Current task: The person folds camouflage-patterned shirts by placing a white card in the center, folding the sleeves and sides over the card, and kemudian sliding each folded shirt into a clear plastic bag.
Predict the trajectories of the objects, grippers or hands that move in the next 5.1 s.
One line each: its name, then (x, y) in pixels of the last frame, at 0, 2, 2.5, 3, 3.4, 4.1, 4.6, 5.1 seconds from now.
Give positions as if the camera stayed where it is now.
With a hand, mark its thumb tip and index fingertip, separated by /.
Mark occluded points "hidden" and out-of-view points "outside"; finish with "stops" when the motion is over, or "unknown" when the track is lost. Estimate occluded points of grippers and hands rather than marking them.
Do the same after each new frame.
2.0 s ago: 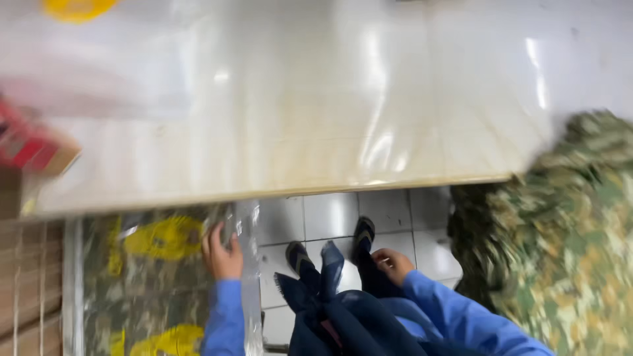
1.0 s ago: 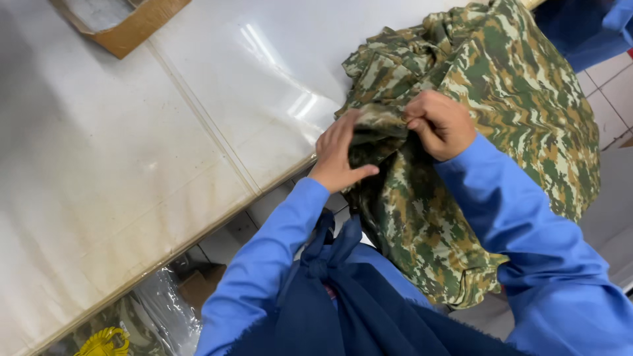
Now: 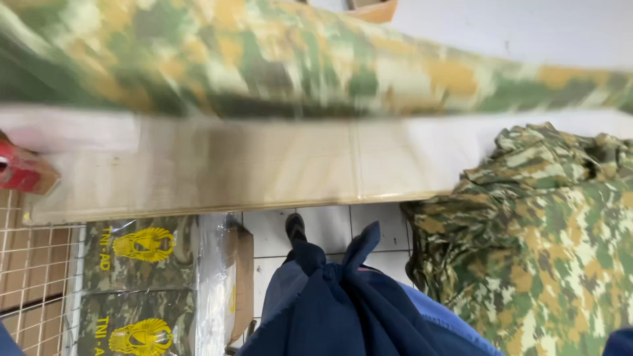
camouflage T-shirt: (287, 64) outside outside outside outside outside (54, 16) (221, 91)
white card insert: hidden hidden hidden (174, 16) (245, 149) (249, 147) (181, 148) (181, 148)
left hand: (58, 216)/(58, 180) (213, 166)/(188, 148) (206, 162)/(186, 147) (173, 155)/(174, 148) (197, 157)/(191, 140) (204, 155)/(185, 130) (208, 146)/(195, 125) (203, 147)/(191, 123)

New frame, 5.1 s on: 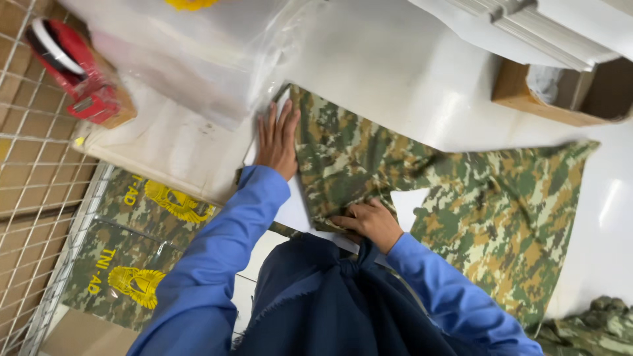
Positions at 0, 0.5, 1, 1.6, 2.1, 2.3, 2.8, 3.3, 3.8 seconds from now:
camouflage T-shirt: (435, 193) (515, 211) (505, 210) (442, 215) (413, 264) (419, 258) (440, 300) (470, 212) (512, 220)
left hand: (301, 148)/(305, 121) (274, 162)/(290, 157) (283, 145)/(294, 144) (302, 152)/(313, 133) (314, 235)/(289, 227) (284, 285)/(274, 273) (360, 166)/(349, 138) (373, 228)/(390, 211) (378, 207)/(376, 202)
right hand: (346, 236)/(341, 225) (559, 170)/(573, 150) (547, 221)/(565, 205) (350, 232)/(335, 227) (350, 226)/(331, 223) (351, 223)/(329, 226) (433, 240)/(422, 226) (497, 308)/(473, 305) (572, 328)/(543, 331)

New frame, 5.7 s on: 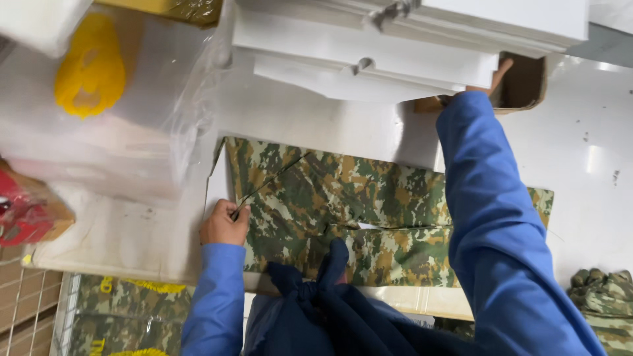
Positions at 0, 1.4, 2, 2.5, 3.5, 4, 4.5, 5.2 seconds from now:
camouflage T-shirt: (376, 213) (332, 224) (352, 203) (396, 221) (327, 201) (331, 202) (353, 216) (361, 208)
white card insert: (218, 183) (218, 183) (218, 183) (218, 183) (299, 127) (304, 126) hidden hidden
small clear plastic clip: hidden (235, 203) (237, 195) (238, 187) hidden hidden hidden hidden
left hand: (247, 214)/(236, 220) (242, 212)/(232, 198) (270, 215)/(239, 189) (367, 258)/(376, 233) (271, 196)/(268, 181) (269, 157)/(250, 142) (275, 315)/(244, 321) (349, 256)/(341, 224)
right hand: (520, 63)/(489, 40) (246, 196)/(232, 202) (444, 198)/(460, 188) (565, 271)/(550, 246) (370, 126)/(376, 121) (359, 133)/(365, 118) (463, 191)/(462, 194) (376, 222)/(374, 201)

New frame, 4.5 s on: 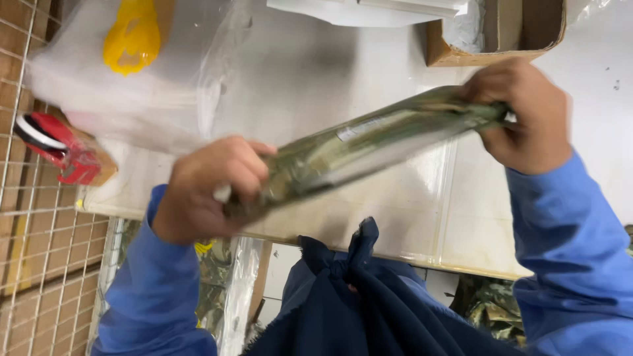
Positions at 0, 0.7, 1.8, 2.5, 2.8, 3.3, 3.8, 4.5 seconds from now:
camouflage T-shirt: (366, 143) (379, 166) (433, 178) (433, 178) (433, 178) (433, 178) (433, 178) (370, 211)
clear plastic bag with yellow TNI-AD emblem: hidden hidden (135, 50) (220, 109) (218, 116) (240, 104) (248, 98) (273, 107)
left hand: (289, 196)/(262, 196) (366, 208)/(358, 175) (20, 47)/(37, 42) (294, 150)/(286, 142) (285, 166)/(284, 168) (289, 142)/(286, 143) (304, 159)/(291, 139) (310, 161)/(318, 154)
right hand: (472, 105)/(471, 106) (393, 176)/(391, 154) (394, 200)/(391, 168) (296, 154)/(293, 151) (296, 155)/(297, 158) (288, 158)/(299, 158) (319, 161)/(322, 151) (355, 158)/(354, 157)

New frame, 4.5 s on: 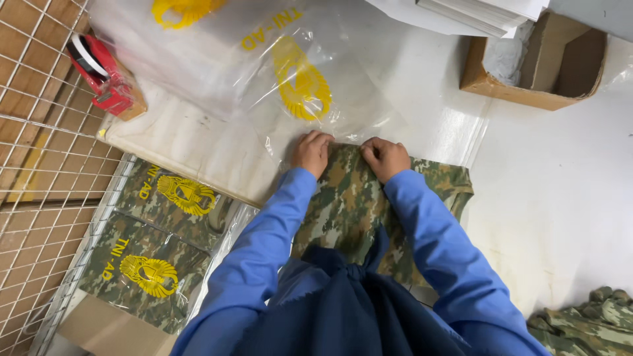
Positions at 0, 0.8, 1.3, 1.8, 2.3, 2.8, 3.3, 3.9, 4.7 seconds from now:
camouflage T-shirt: (371, 208) (407, 179) (394, 173) (368, 170) (345, 172) (349, 155) (327, 191) (147, 263) hidden
clear plastic bag with yellow TNI-AD emblem: (305, 84) (315, 74) (301, 89) (367, 77) (346, 135) (350, 162) (329, 196) (152, 264) hidden
left hand: (326, 145)/(335, 140) (303, 162)/(284, 160) (321, 184)/(313, 188) (315, 142)/(312, 146) (293, 229)/(290, 233) (297, 267)/(292, 260) (304, 286)/(286, 274) (182, 305)/(155, 307) (269, 245)/(265, 225)
right hand: (369, 153)/(368, 152) (330, 190)/(322, 162) (369, 148)/(386, 124) (427, 155)/(435, 158) (406, 232)/(411, 233) (417, 272)/(415, 257) (387, 270)/(388, 226) (200, 264)/(176, 250) (473, 350)/(475, 343)

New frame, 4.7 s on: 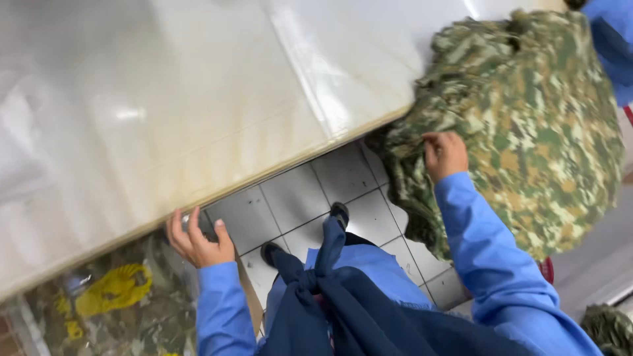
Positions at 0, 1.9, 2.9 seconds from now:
camouflage T-shirt: (519, 138) (254, 40) (250, 75)
left hand: (218, 231)/(197, 219) (137, 223)/(134, 173) (169, 74)/(137, 61)

